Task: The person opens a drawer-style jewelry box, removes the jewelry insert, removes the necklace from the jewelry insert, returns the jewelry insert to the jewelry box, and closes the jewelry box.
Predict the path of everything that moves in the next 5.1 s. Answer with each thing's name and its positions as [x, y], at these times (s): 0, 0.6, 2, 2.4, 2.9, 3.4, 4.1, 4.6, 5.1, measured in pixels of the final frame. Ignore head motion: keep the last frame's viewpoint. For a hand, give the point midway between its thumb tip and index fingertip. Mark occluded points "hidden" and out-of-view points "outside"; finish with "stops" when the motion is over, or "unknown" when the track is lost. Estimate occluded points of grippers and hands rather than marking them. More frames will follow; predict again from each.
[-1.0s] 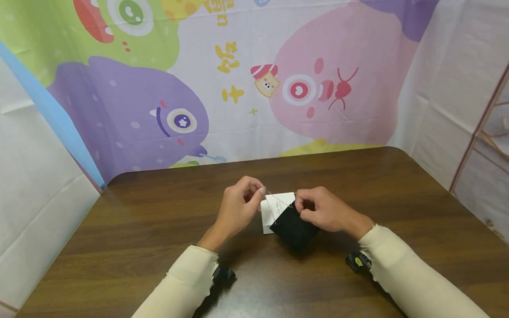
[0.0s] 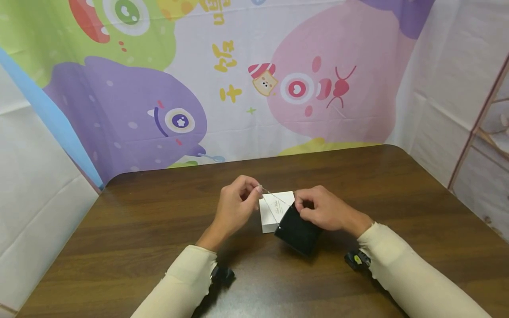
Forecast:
black velvet jewelry insert: [298, 230] [298, 227] [297, 216] [297, 215] [297, 212] [298, 207] stops
silver chain necklace: [270, 197] [268, 196] [263, 200] [262, 198] [260, 195] [260, 192] [258, 191] [257, 191] [247, 203]
left hand: [256, 187] [254, 187] [247, 183] [245, 183] [243, 182] [241, 180] [236, 179] [235, 179] [233, 176]
right hand: [298, 209] [298, 207] [301, 198] [301, 197] [302, 195] [304, 192] stops

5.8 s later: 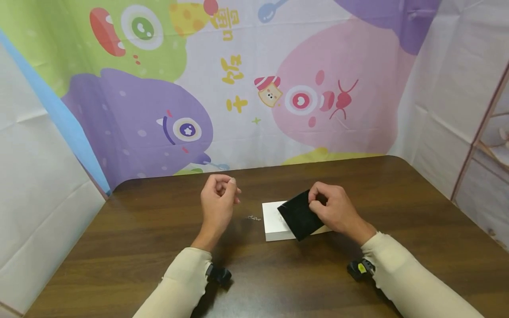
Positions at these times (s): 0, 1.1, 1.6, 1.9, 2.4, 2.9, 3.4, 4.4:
left hand: [232, 180] [222, 177] [223, 179] [224, 180] [226, 182] [228, 183] [228, 184] [233, 187]

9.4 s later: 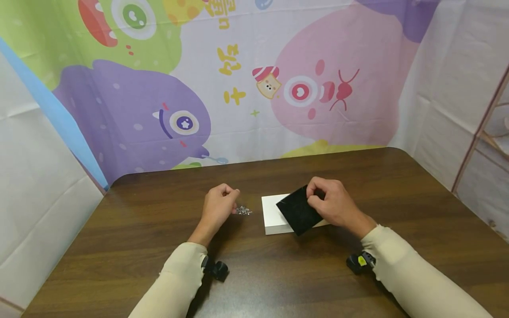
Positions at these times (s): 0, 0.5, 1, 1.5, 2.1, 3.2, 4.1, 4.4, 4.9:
black velvet jewelry insert: [300, 210] [301, 208] [305, 204] [308, 202] [311, 200] [316, 196] [316, 198] stops
right hand: [306, 195] [307, 193] [309, 190] [312, 188] [316, 185] [322, 182] [321, 184] stops

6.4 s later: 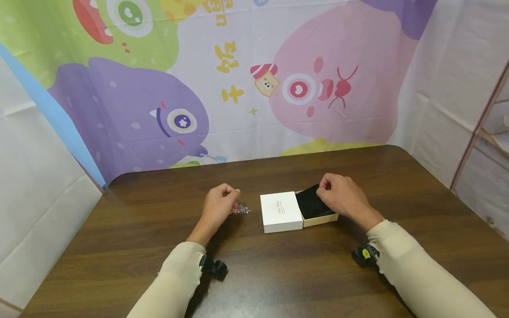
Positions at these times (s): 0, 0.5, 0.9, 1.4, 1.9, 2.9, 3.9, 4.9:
left hand: [237, 192] [237, 192] [237, 192] [237, 193] [238, 192] [238, 192] [243, 194] [255, 208]

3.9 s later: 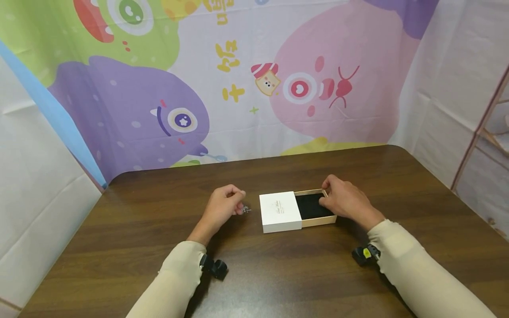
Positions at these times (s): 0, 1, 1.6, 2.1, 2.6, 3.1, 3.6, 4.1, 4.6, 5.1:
left hand: [243, 193] [255, 207] [259, 209] [261, 214] stops

